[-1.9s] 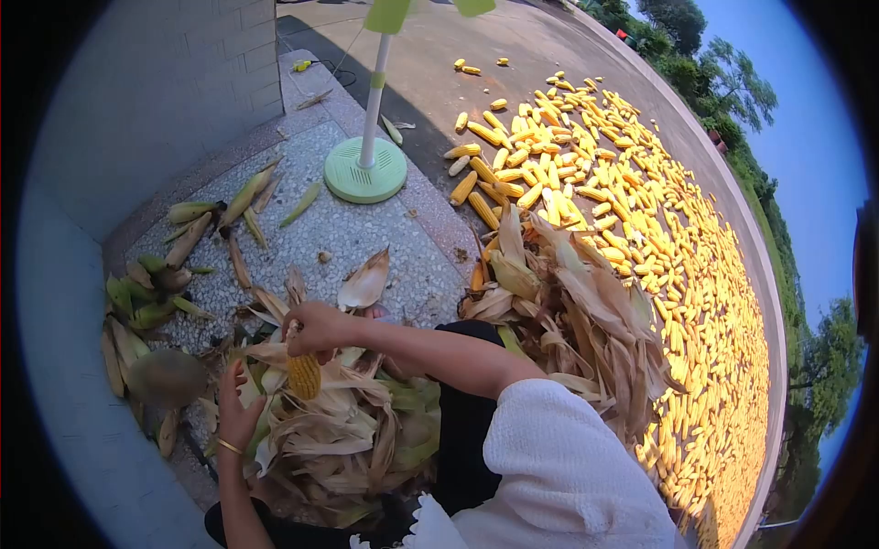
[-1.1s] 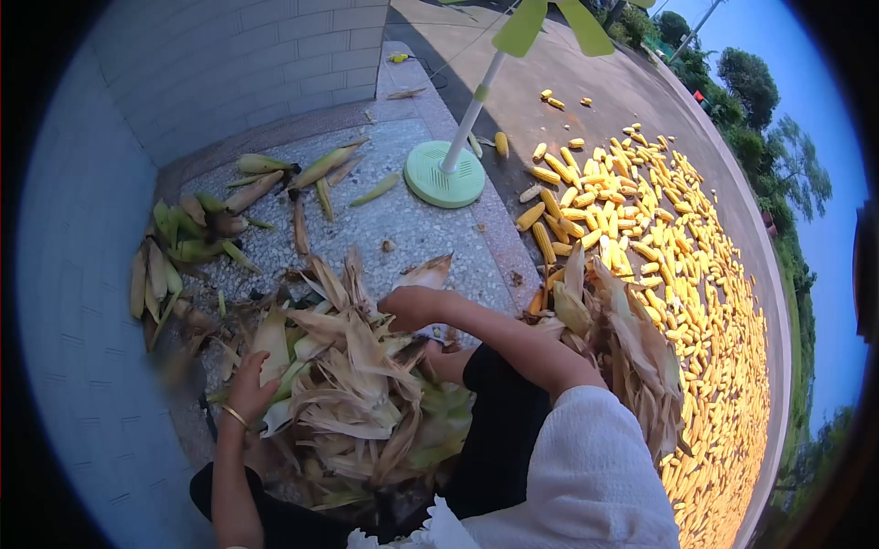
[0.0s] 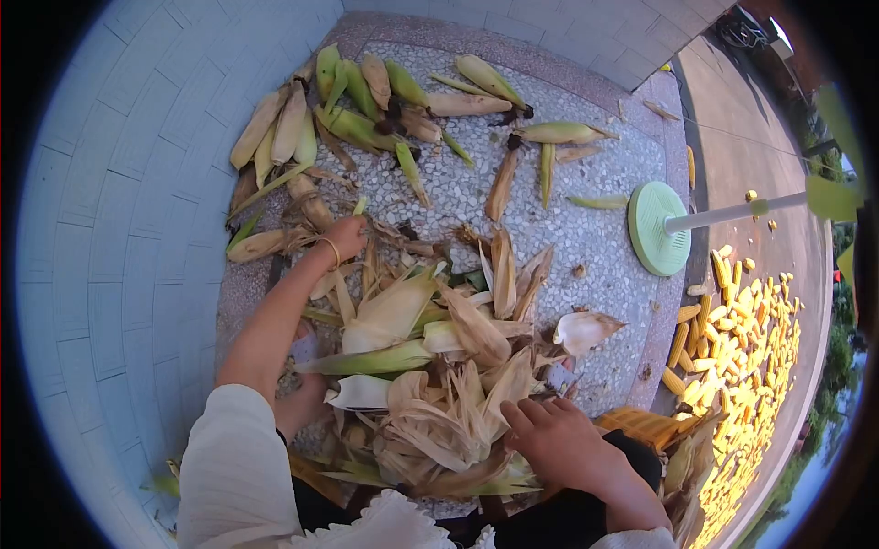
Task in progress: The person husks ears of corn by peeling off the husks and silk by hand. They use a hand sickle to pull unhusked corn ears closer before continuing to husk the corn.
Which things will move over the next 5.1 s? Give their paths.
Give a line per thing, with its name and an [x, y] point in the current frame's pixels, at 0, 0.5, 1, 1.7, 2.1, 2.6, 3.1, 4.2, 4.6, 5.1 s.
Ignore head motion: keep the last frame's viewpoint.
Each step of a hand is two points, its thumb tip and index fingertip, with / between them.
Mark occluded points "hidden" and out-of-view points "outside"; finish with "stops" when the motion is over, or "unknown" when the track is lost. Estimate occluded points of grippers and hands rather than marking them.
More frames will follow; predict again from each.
corn ear with greenish husk: [556, 133] [556, 133] [558, 161] [496, 454] [442, 407] [470, 411] [456, 406] [353, 401] [376, 418] [422, 423]
left hand: [363, 244]/[363, 232] [525, 142]/[526, 126] [541, 175]/[528, 172] [493, 481]/[469, 466] [462, 453]/[447, 392] [483, 442]/[471, 393] [469, 419]/[471, 390] [292, 287]/[318, 297] [320, 306]/[347, 319] [391, 368]/[399, 375]
right hand: [518, 446]/[511, 409] [617, 358]/[616, 305] [636, 392]/[638, 346] [502, 487]/[531, 434] [437, 473]/[465, 424] [513, 428]/[506, 412] [508, 398]/[498, 408] [459, 536]/[456, 544] [448, 534]/[446, 526] [387, 471]/[385, 465]

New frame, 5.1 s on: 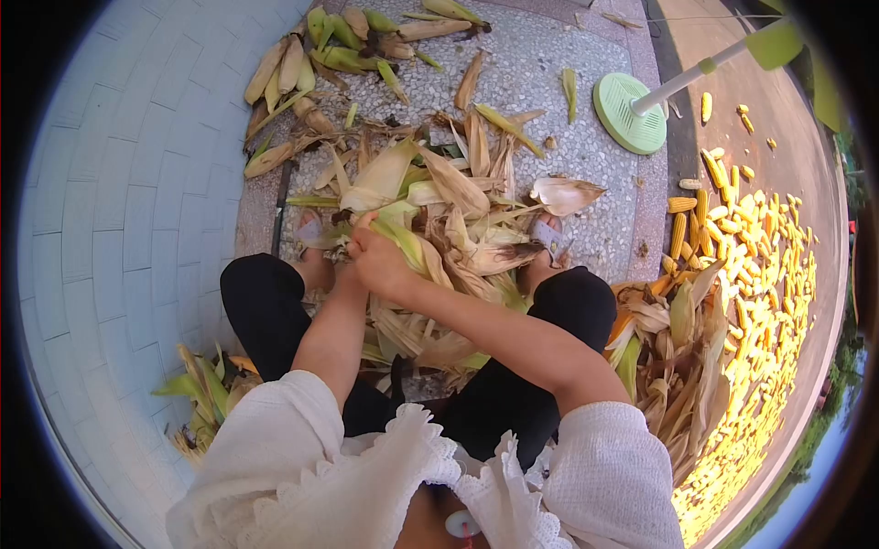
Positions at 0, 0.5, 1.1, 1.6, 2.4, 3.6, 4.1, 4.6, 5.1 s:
corn ear with greenish husk: [396, 233] [369, 216] [338, 158] [385, 179] [372, 170] [332, 145] [307, 155] [323, 150] [344, 116]
left hand: [373, 201]/[381, 211] [354, 168]/[349, 172] [353, 120]/[323, 108] [418, 167]/[394, 126] [346, 99]/[366, 103] [291, 98]/[300, 103] [242, 105]/[262, 109] [255, 94]/[283, 99] [339, 112]/[340, 113]
right hand: [353, 244]/[354, 247] [362, 294]/[365, 291] [389, 193]/[404, 169] [403, 113]/[406, 115] [396, 102]/[394, 105] [378, 193]/[399, 195] [356, 212]/[377, 212] [356, 209]/[362, 185] [372, 182]/[398, 161]

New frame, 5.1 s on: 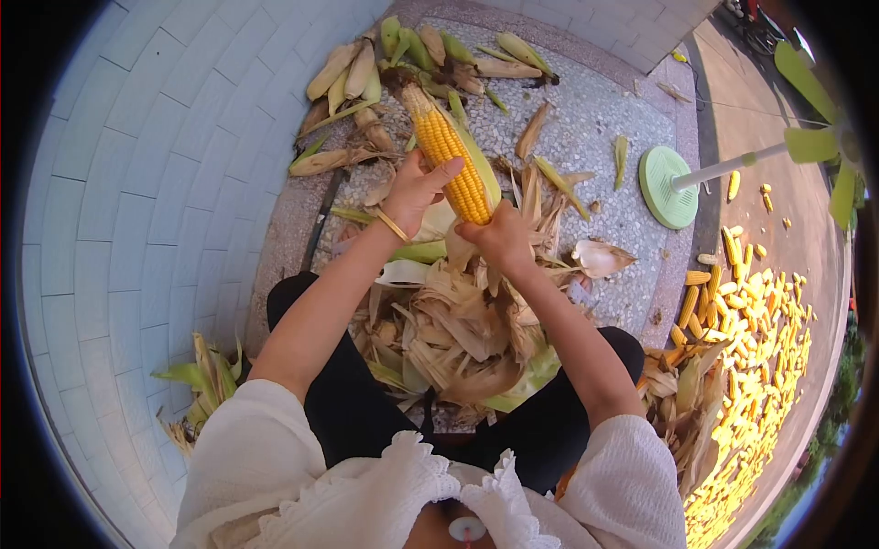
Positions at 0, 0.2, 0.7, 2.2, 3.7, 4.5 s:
corn ear with greenish husk: [450, 158] [425, 167] [420, 197] [420, 250] [365, 184] [369, 182]
left hand: [454, 155]/[446, 153] [433, 144]/[429, 141] [419, 160]/[421, 166] [446, 261]/[443, 222] [348, 157]/[352, 148] [331, 139]/[366, 149]
right hand: [465, 231]/[489, 215] [447, 232]/[470, 210] [440, 268]/[458, 259] [530, 244]/[536, 186] [516, 289]/[527, 262] [458, 344]/[445, 304]

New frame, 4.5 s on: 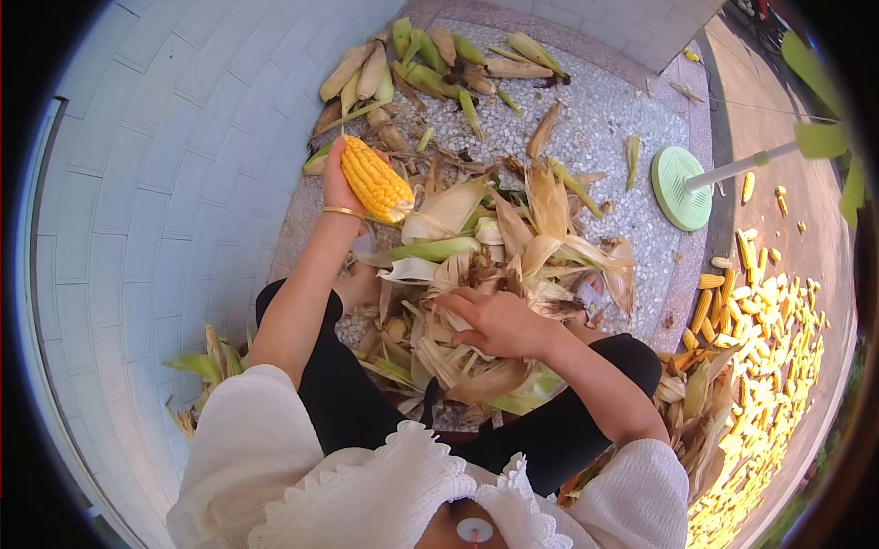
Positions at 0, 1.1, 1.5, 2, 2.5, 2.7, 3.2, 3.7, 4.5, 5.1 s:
corn ear with greenish husk: [375, 180] [554, 231] [711, 265] hidden hidden hidden hidden hidden hidden hidden
corn ear with dry tan husk: [386, 130] [386, 130] [386, 130] [386, 130] [386, 130] [382, 127] [423, 153] [498, 225] [500, 229] [477, 243]
left hand: [338, 139]/[372, 148] [471, 315]/[487, 295] [460, 289]/[475, 252] [421, 255]/[424, 232] [384, 139]/[383, 142] [402, 141]/[391, 146] [403, 176]/[394, 170] [423, 216]/[458, 191] [510, 250]/[504, 225] [472, 168]/[485, 175]
right hand: [457, 340]/[445, 300] [565, 228]/[551, 242] [724, 266]/[711, 261] [581, 248]/[577, 247] [525, 285]/[524, 265] [539, 276]/[532, 255] [537, 293]/[535, 267] [509, 284]/[530, 232] [518, 211]/[515, 214] [514, 211]/[512, 214]

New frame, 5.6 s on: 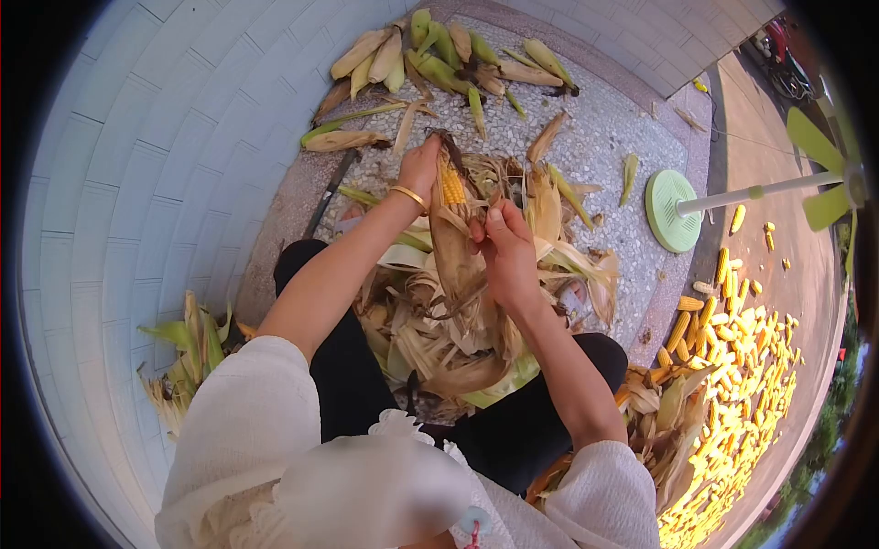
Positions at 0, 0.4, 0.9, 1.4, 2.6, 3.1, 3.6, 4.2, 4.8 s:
corn ear with dry tan husk: [452, 220] [384, 198] [420, 186] [451, 168] [439, 256] [436, 239] [425, 245] [423, 212] [385, 167]
left hand: [436, 133]/[449, 147] [327, 131]/[347, 140] [386, 108]/[411, 128] [444, 141]/[439, 139] [473, 223]/[479, 235] [445, 209]/[456, 212] [441, 259]/[442, 220] [438, 203]/[440, 185] [393, 150]/[381, 137]
right hand: [490, 210]/[486, 222] [549, 321]/[538, 309] [479, 259]/[497, 227] [464, 232]/[481, 217] [463, 333]/[462, 318] [544, 248]/[541, 233] [510, 214]/[514, 210] [515, 211]/[516, 222] [586, 200]/[609, 205]

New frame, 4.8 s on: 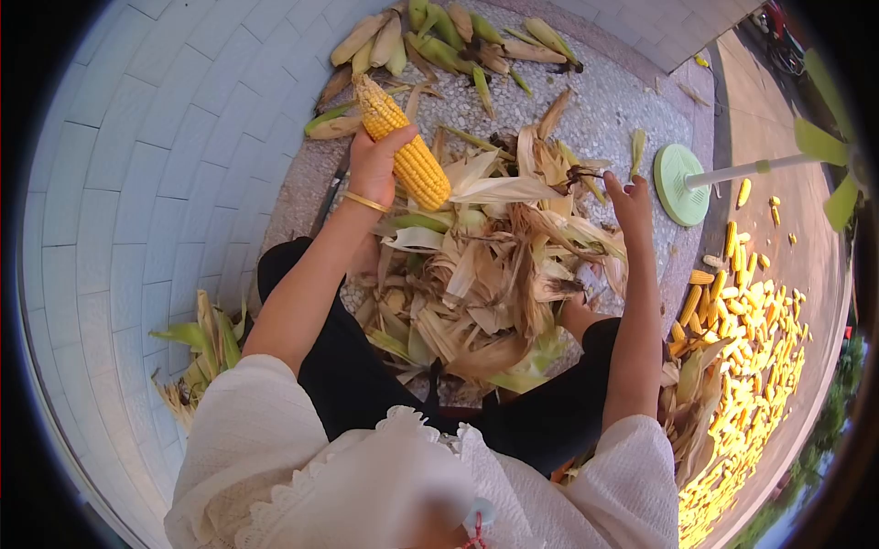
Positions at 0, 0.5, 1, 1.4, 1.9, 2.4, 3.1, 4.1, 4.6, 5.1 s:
corn ear with dry tan husk: [404, 147] [436, 157] [487, 167] [600, 247] hidden hidden hidden hidden hidden hidden
corn ear with dry tan husk: [334, 128] [334, 128] [334, 128] [334, 128] [334, 128] [334, 128] [349, 127] [511, 240] [512, 218] [486, 209]
left hand: [413, 129]/[398, 116] [419, 119]/[426, 120] [487, 193]/[483, 147] [536, 249]/[558, 200] [492, 232]/[503, 198] [425, 235]/[430, 207] [351, 131]/[353, 125] [530, 267]/[535, 224] [542, 211]/[534, 176] [469, 121]/[485, 131]
right hand: [605, 174]/[625, 179] [470, 224]/[480, 213] [552, 243]/[557, 195] [632, 251]/[627, 241] [645, 236]/[650, 214] [597, 235]/[601, 222] [558, 228]/[555, 201] [561, 197]/[560, 204] [552, 180]/[555, 186] [530, 160]/[522, 161]

